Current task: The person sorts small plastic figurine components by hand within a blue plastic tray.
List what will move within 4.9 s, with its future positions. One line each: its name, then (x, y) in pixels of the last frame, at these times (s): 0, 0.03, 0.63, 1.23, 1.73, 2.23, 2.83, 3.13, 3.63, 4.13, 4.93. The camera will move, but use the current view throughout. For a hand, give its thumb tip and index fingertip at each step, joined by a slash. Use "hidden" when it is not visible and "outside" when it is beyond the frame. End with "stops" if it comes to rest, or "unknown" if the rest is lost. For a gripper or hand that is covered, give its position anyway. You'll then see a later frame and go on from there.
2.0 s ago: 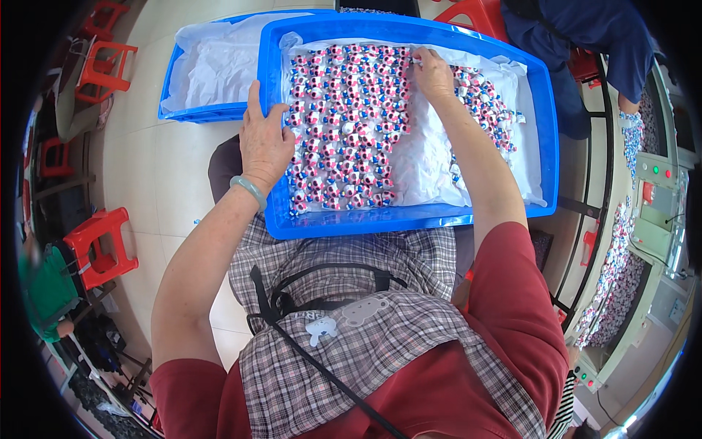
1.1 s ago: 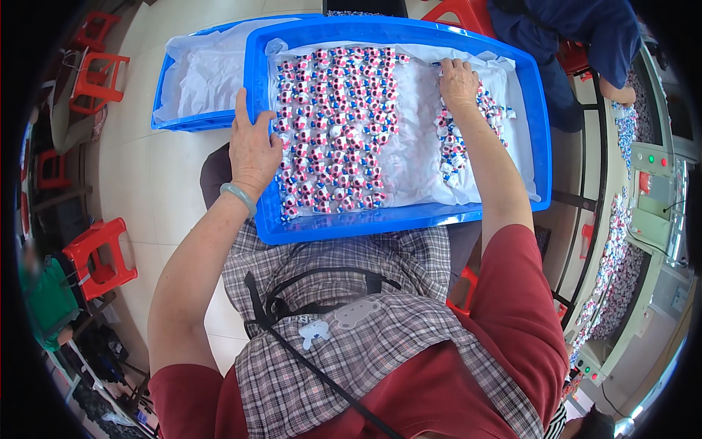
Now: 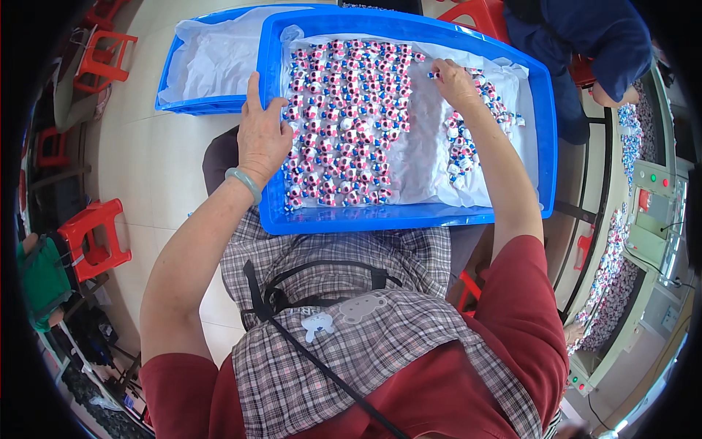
small white, pink and blue figurine: hidden hidden hidden (452, 66) (438, 77) (422, 77) stops
small white, pink and blue figurine: hidden hidden hidden hidden hidden hidden (452, 70) (450, 66) (445, 77) (420, 90) (418, 85)
right hand: (435, 75)/(435, 68) (434, 75)/(434, 68) (422, 67)/(425, 60) (457, 69)/(458, 60) (437, 81)/(435, 69) (418, 81)/(423, 72) (443, 72)/(448, 64) (451, 69)/(452, 60) (442, 80)/(446, 72) (420, 91)/(423, 86) (453, 97)/(451, 92)

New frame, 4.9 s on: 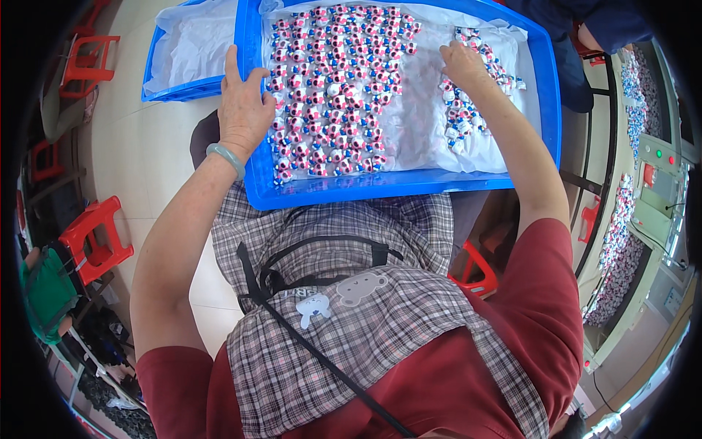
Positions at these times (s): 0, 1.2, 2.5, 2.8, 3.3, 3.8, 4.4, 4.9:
small white, pink and blue figurine: (446, 53) (414, 61) stops
small white, pink and blue figurine: hidden hidden hidden hidden hidden (459, 48) (428, 66) (401, 91)
right hand: (449, 60)/(447, 56) (411, 59)/(413, 53) (417, 75)/(418, 74) (407, 68)/(414, 73) (410, 65)/(414, 70) (459, 56)/(456, 47) (433, 74)/(426, 64) (412, 104)/(408, 92)

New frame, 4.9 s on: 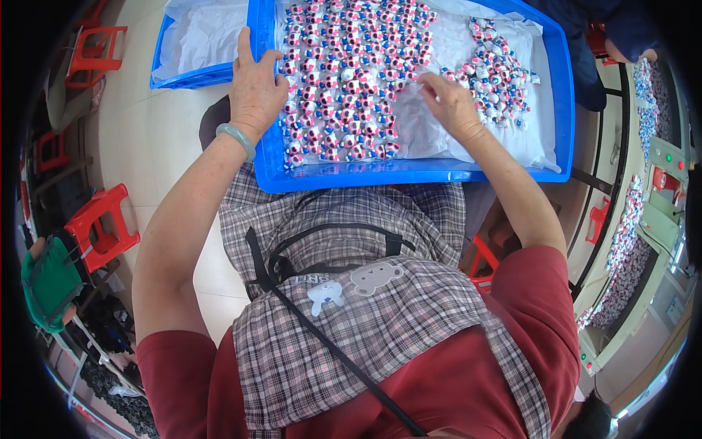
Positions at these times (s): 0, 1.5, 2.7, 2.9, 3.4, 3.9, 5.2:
small white, pink and blue figurine: hidden (445, 73) (408, 98) (407, 99) hidden hidden (405, 100)
right hand: (426, 91)/(422, 79) (446, 81)/(444, 71) (404, 80)/(405, 75) (409, 88)/(410, 83) (403, 85)/(397, 75) (370, 92)/(361, 76) (419, 84)/(418, 74)

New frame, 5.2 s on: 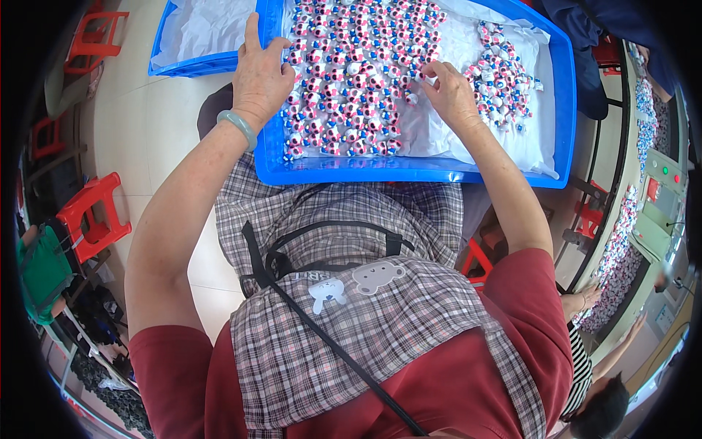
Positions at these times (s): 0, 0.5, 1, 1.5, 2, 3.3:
right hand: (427, 83)/(426, 72) (421, 97)/(424, 85) (420, 95)/(422, 87) (419, 88)/(422, 83) (418, 93)/(421, 86) (446, 94)/(448, 87)

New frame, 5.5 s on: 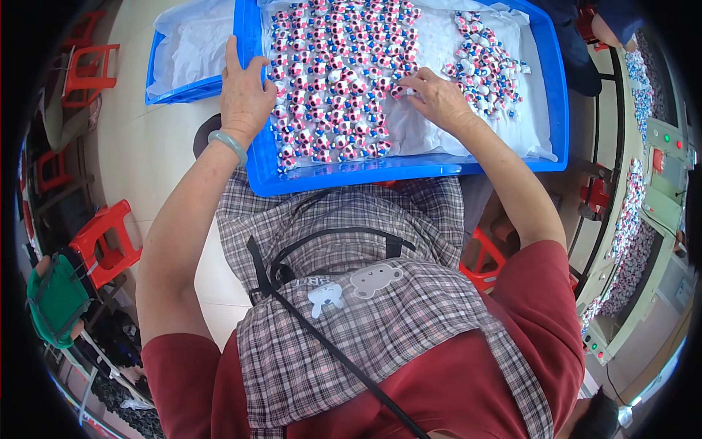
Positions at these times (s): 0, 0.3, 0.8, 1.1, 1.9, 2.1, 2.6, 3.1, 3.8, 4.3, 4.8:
small white, pink and blue figurine: (408, 90) (408, 95) (407, 90) (411, 88) (421, 84) (419, 96) (410, 103) (408, 104) (398, 101) (390, 95) (396, 101)
right hand: (412, 97)/(406, 83) (396, 100)/(409, 87) (404, 98)/(408, 79) (406, 93)/(412, 77) (408, 94)/(407, 84) (415, 96)/(409, 88) (407, 98)/(412, 99) (407, 95)/(409, 95) (395, 108)/(402, 91) (392, 103)/(395, 89) (406, 109)/(400, 96)

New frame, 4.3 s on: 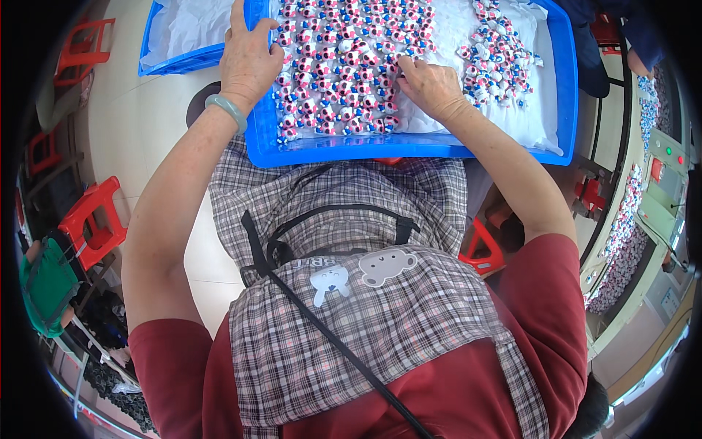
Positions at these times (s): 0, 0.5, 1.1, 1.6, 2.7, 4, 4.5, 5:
small white, pink and blue figurine: hidden hidden hidden hidden hidden (438, 61) (469, 81) (463, 87)
right hand: (400, 79)/(406, 66) (415, 87)/(410, 73) (414, 85)/(410, 70) (419, 89)/(408, 72) (445, 58)/(441, 44) (438, 69)/(438, 56) (475, 85)/(470, 77) (470, 99)/(461, 92)

